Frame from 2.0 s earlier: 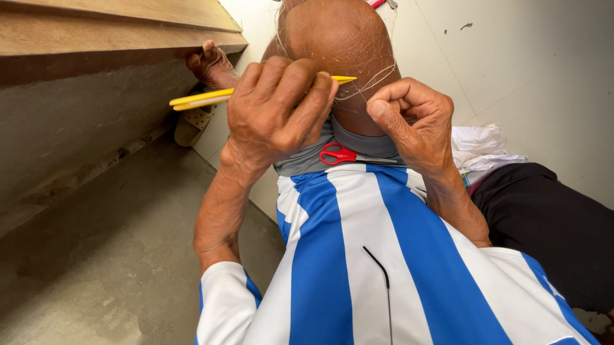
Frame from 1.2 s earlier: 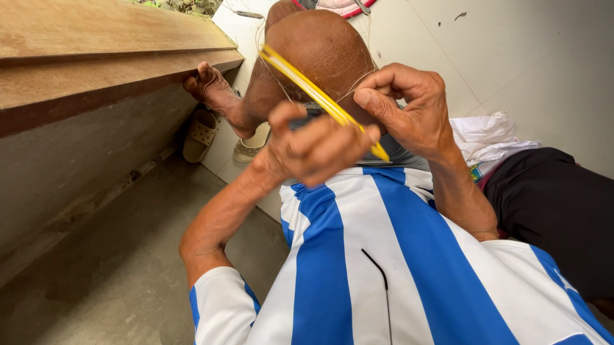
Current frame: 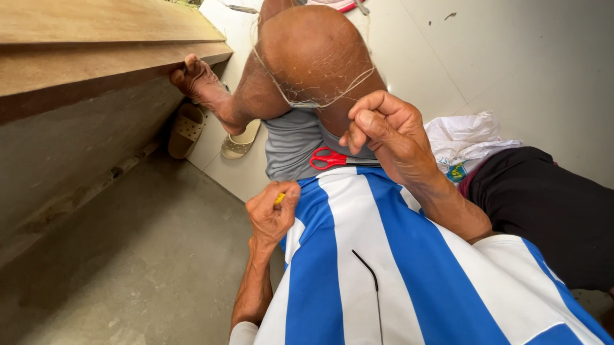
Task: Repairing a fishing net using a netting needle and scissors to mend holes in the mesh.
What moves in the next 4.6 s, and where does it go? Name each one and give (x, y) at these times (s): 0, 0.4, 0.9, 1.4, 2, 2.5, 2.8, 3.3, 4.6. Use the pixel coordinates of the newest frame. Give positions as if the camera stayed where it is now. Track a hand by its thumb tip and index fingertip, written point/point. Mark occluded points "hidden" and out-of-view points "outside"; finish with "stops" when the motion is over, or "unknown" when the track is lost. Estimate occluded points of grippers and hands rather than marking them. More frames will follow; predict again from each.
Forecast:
yellow plastic netting needle: (278, 199) (284, 156) (310, 123) (310, 115) (303, 132) (301, 182) (291, 224) (268, 173) (338, 138)
clear fishing net with white cord: (321, 75) (322, 74) (319, 71) (322, 69) (325, 68) (312, 73) (320, 73) (328, 75) (350, 78)
left hand: (296, 186)/(300, 188) (303, 130)/(301, 127) (345, 105)/(355, 95) (342, 94)/(344, 89) (336, 105)/(335, 93) (326, 146)/(329, 144) (331, 197)/(331, 195) (289, 146)/(291, 141) (357, 133)/(359, 122)
right hand: (365, 117)/(353, 113) (379, 106)/(366, 106) (375, 113)/(365, 114) (377, 118)/(364, 120) (365, 123)/(355, 123) (362, 124)/(343, 97) (380, 117)/(335, 88) (370, 112)/(364, 114) (381, 120)/(381, 117)

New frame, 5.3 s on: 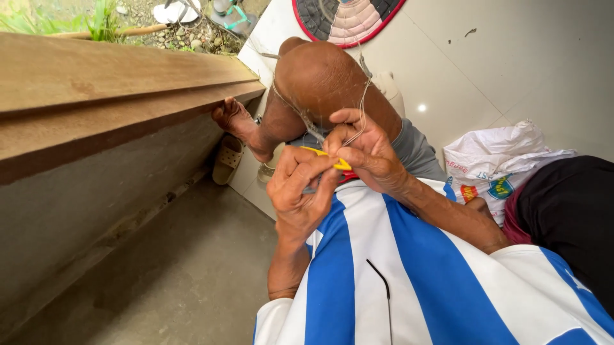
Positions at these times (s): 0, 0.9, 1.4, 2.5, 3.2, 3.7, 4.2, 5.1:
yellow plastic netting needle: (324, 158) (255, 331) (282, 187) (295, 154) (251, 179) (215, 200) (313, 160) (284, 273)
left hand: (338, 165)/(340, 159) (301, 308)/(293, 302) (317, 181)/(320, 174) (320, 142)/(316, 133) unknown
right hand: (341, 153)/(339, 129) (347, 153)/(352, 119) (360, 123)/(354, 128) (347, 140)/(347, 139) (326, 146)/(343, 115) (365, 116)/(353, 130) (375, 115)/(363, 133) (379, 123)/(369, 126)

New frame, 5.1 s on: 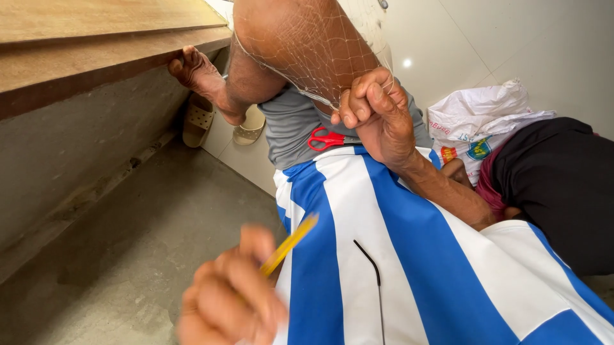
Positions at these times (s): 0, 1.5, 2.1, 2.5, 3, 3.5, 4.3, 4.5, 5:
yellow plastic netting needle: (267, 268) (420, 197) (508, 188) (549, 189) (222, 143) (292, 132) (342, 116) (335, 137) (163, 299)
left hand: (241, 332)/(243, 334) (440, 219)/(471, 226) (527, 209)/(548, 205) (552, 208)/(542, 199) (222, 145)/(217, 107) (328, 112)/(319, 112) (374, 132)/(381, 123) (360, 168)/(370, 161) (97, 333)/(108, 327)
right hand: (374, 92)/(362, 96) (367, 92)/(357, 98) (359, 114)/(352, 102) (358, 116)/(348, 106) (354, 97)/(359, 111) (371, 93)/(363, 109) (362, 93)/(356, 112) (348, 104)/(344, 118) (362, 95)/(361, 106)

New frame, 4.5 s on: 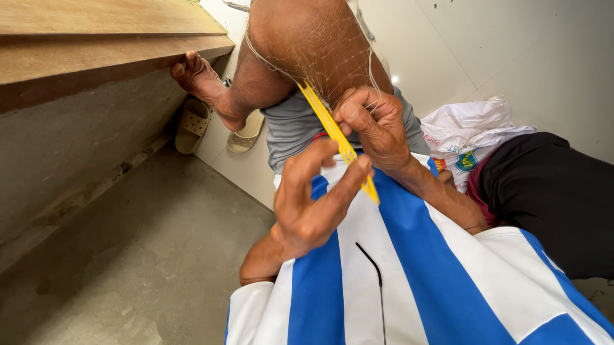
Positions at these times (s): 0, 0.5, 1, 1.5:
yellow plastic netting needle: (338, 140) (165, 299) (260, 195) (270, 173)
left hand: (362, 170)/(372, 164) (98, 333)/(110, 327) (281, 190)/(286, 182) (320, 151)/(282, 119)
right hand: (348, 110)/(344, 123) (362, 101)/(360, 112) (369, 89)/(361, 108) (362, 96)/(356, 109)

